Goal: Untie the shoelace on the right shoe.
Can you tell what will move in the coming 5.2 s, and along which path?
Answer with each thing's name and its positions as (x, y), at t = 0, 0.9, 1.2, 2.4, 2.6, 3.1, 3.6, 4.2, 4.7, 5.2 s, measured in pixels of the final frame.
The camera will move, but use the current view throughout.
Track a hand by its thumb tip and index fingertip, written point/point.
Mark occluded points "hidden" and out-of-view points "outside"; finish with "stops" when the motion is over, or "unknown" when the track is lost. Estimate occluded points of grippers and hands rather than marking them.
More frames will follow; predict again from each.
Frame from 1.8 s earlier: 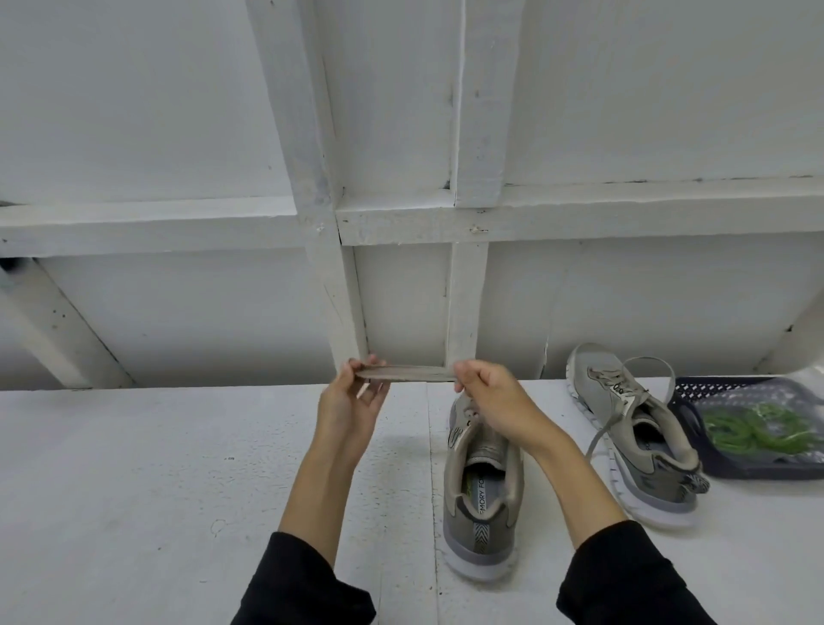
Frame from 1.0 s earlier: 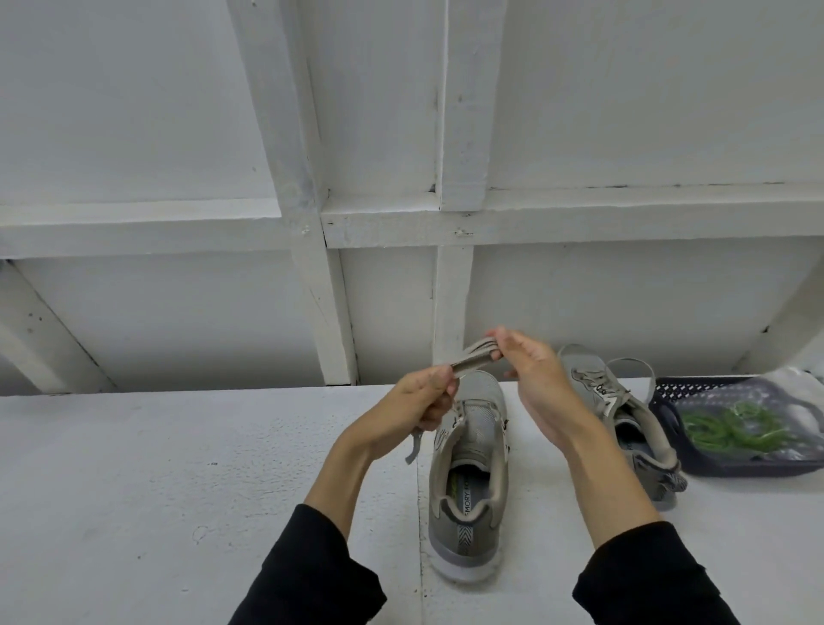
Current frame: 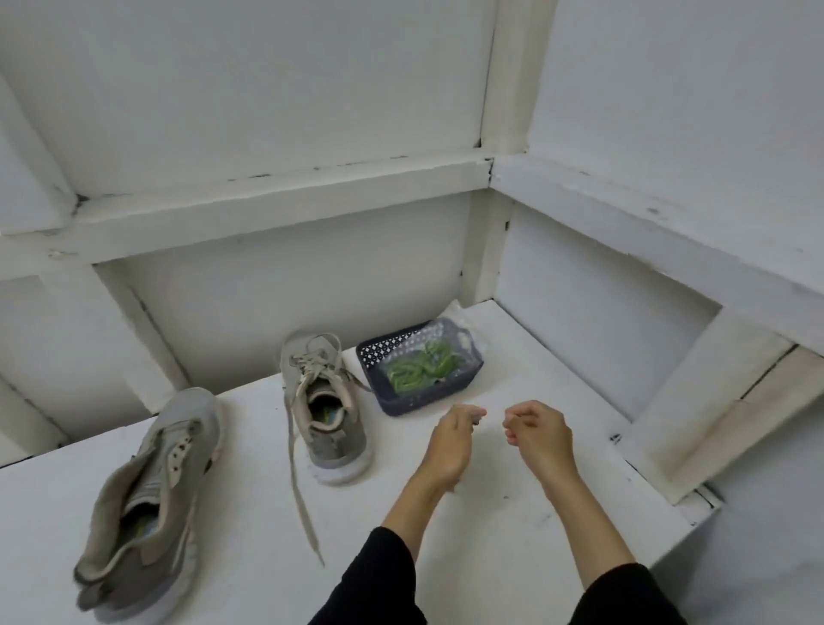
loose gray shoelace: (330, 415) (498, 422) stops
gray sneaker without lace: (152, 503) (152, 503) (168, 485) outside stops
gray sneaker with lace: (324, 405) (324, 405) (324, 394) (161, 431) (163, 472) (154, 495) (162, 490) (170, 486) (175, 486) (167, 488)
gray threaded shoelace: (315, 367) (315, 367) (315, 367) (193, 376) (171, 428) (206, 427) (222, 428) (209, 430) (218, 432) (202, 433)
left hand: (461, 413)/(479, 418) (271, 406)/(272, 393) (207, 479)/(149, 481) (51, 444)/(52, 478) outside (100, 482)/(105, 474) (156, 458)/(150, 461) (147, 448)/(148, 461) (142, 456)/(152, 466) (139, 459)/(148, 472)
right hand: (513, 421)/(504, 420) (396, 391)/(385, 388) (305, 447)/(315, 419) (139, 517)/(135, 506) (145, 548)/(140, 543) (174, 446)/(167, 453) (265, 355)/(253, 365) (188, 440)/(195, 444) (220, 433)/(224, 446) (156, 459)/(147, 449)

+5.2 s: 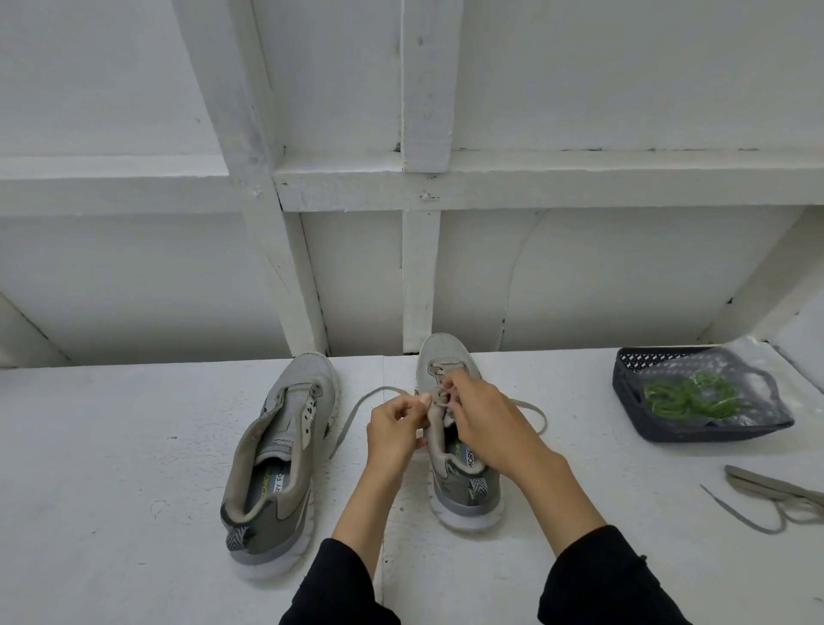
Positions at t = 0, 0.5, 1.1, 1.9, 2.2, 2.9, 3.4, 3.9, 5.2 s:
gray threaded shoelace: (445, 384) (458, 394) (467, 393) (470, 388) (482, 390) (459, 391) (458, 383) (446, 384) (443, 380)
left hand: (428, 393)/(434, 407) (429, 394)/(435, 403) (429, 392)/(436, 402) (459, 404)/(461, 397) (470, 387)/(464, 392) (435, 353)/(436, 382) (454, 394)/(455, 404) (411, 377)/(398, 388) (422, 399)/(427, 397)
right hand: (450, 400)/(442, 387) (491, 371)/(486, 381) (527, 354)/(524, 372) (482, 411)/(487, 417) (488, 405)/(488, 421) (491, 405)/(484, 414) (484, 388)/(495, 400) (483, 389)/(492, 396) (464, 389)/(451, 368)

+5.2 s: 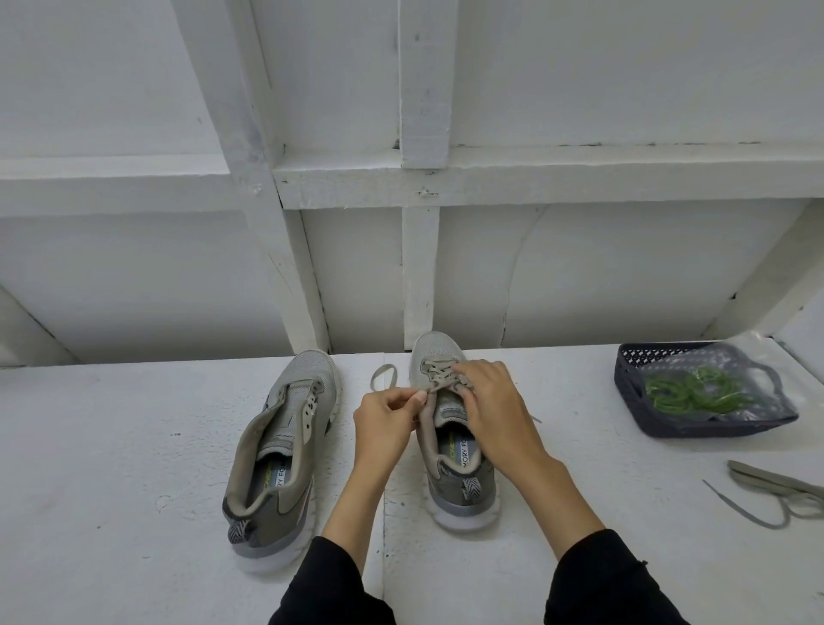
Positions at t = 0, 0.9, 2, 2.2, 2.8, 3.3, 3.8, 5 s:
gray threaded shoelace: (443, 376) (451, 384) (458, 384) (455, 385) (466, 386) (435, 375) (434, 379) (427, 382)
left hand: (422, 395)/(428, 392) (417, 398)/(421, 393) (413, 400)/(408, 401) (417, 395)/(414, 399) (457, 401)/(457, 385) (417, 378)/(424, 361) (402, 349)/(410, 362) (394, 387)/(371, 382)
right hand: (464, 384)/(451, 364) (470, 366)/(455, 365) (509, 356)/(510, 376) (509, 388)/(512, 383) (486, 391)/(481, 409) (469, 387)/(464, 404) stops

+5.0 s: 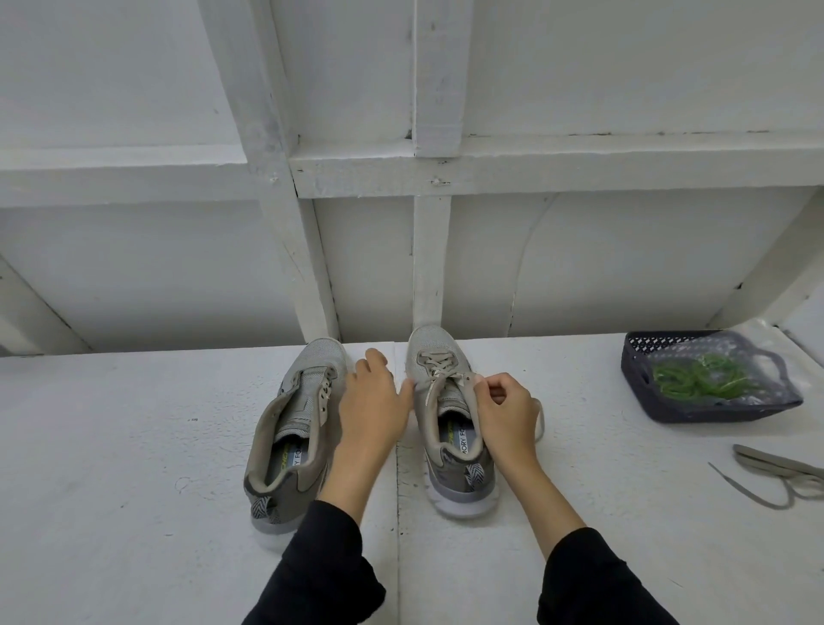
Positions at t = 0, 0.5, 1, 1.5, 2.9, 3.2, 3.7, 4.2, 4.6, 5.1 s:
gray sneaker with lace: (452, 419) (455, 418) (465, 416) stops
gray threaded shoelace: (439, 367) (443, 364) (457, 365) (451, 362) (457, 362) (470, 367) (462, 365) (478, 369) (464, 362) (465, 364)
left hand: (407, 372)/(384, 368) (437, 368)/(427, 369) (435, 367)/(430, 376) (436, 380)/(439, 384) (432, 383)/(437, 387) (431, 382)/(434, 388) (449, 366)/(446, 360) (476, 362)/(474, 365) (437, 360)/(448, 345) (438, 342)/(444, 352)
right hand: (479, 376)/(477, 390) (461, 368)/(465, 370) (491, 367)/(493, 374) (457, 382)/(448, 369) (451, 375)/(457, 374) (518, 335)/(505, 347) (476, 369)/(483, 382) (504, 373)/(506, 404) stops

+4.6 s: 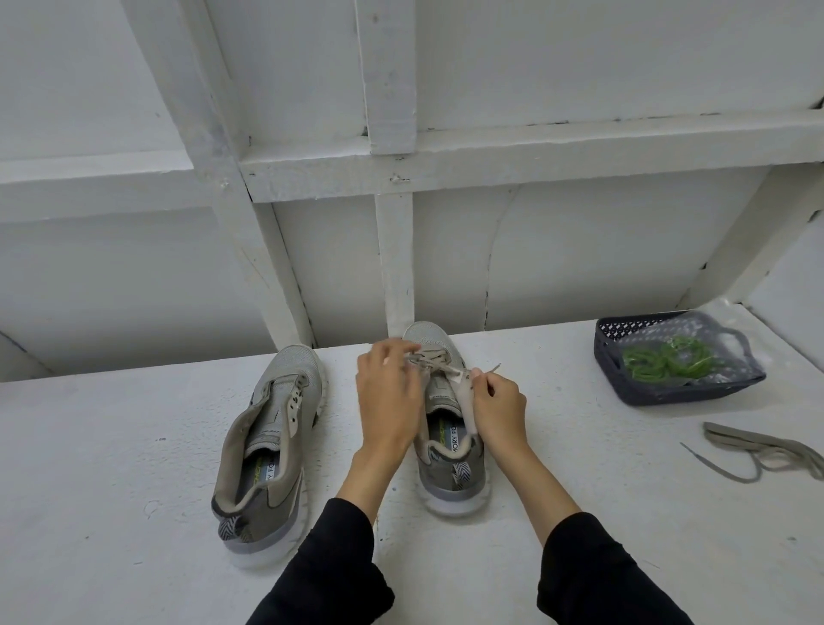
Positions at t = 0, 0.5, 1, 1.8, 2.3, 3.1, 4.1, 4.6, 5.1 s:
gray threaded shoelace: (435, 361) (435, 364) (443, 363) (431, 361) (432, 362) (416, 364) (423, 361) (424, 359) (438, 366)
left hand: (408, 361)/(418, 345) (407, 343)/(414, 352) (439, 353)/(440, 365) (430, 360)/(423, 363) (410, 361)/(407, 364) (409, 372)/(415, 377) (398, 382)/(404, 387) stops
right hand: (477, 368)/(482, 402) (477, 368)/(481, 401) (477, 367)/(480, 401) (463, 368)/(461, 377) (454, 358)/(463, 361) (430, 368)/(410, 351) (419, 361)/(430, 375) (415, 357)/(424, 350) (471, 307)/(470, 330)

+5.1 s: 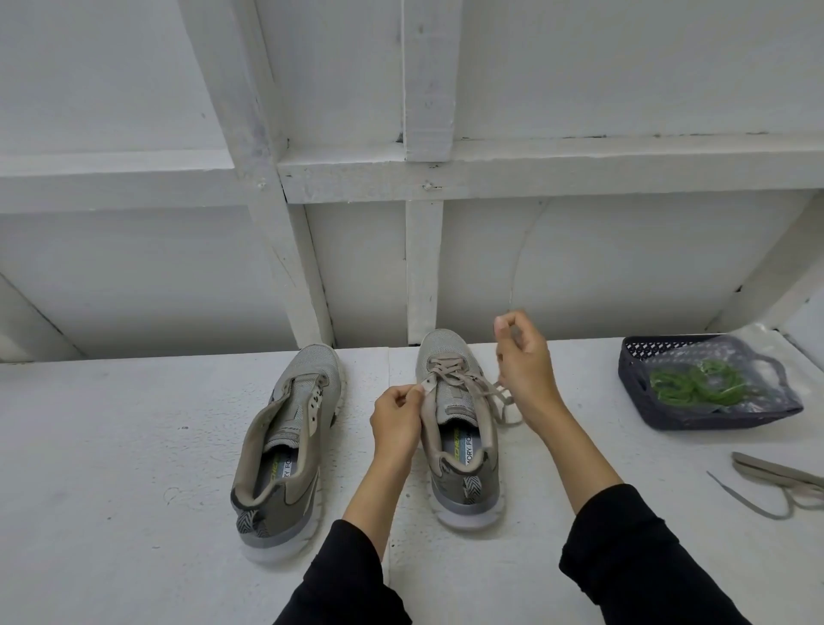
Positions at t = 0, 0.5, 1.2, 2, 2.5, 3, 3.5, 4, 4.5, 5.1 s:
gray threaded shoelace: (460, 375) (455, 371) (467, 377) (463, 375) (454, 370) (451, 365) (440, 370) (450, 370) (450, 367) (444, 374)
left hand: (419, 385)/(423, 390) (429, 377)/(427, 386) (468, 372)/(462, 363) (461, 369)/(458, 370) (445, 333)/(451, 346) (439, 345)/(449, 361) (403, 351)/(405, 362) (439, 361)/(435, 371) (429, 367)/(428, 367) (412, 377)/(413, 382)
right hand: (497, 317)/(494, 341) (495, 362)/(500, 372) (490, 383)/(499, 408) (489, 380)/(498, 409) (492, 379)/(496, 409) (491, 380)/(496, 408) (489, 380)/(496, 409) (478, 379)/(481, 401) (466, 368)/(474, 370) (477, 373)/(488, 386)

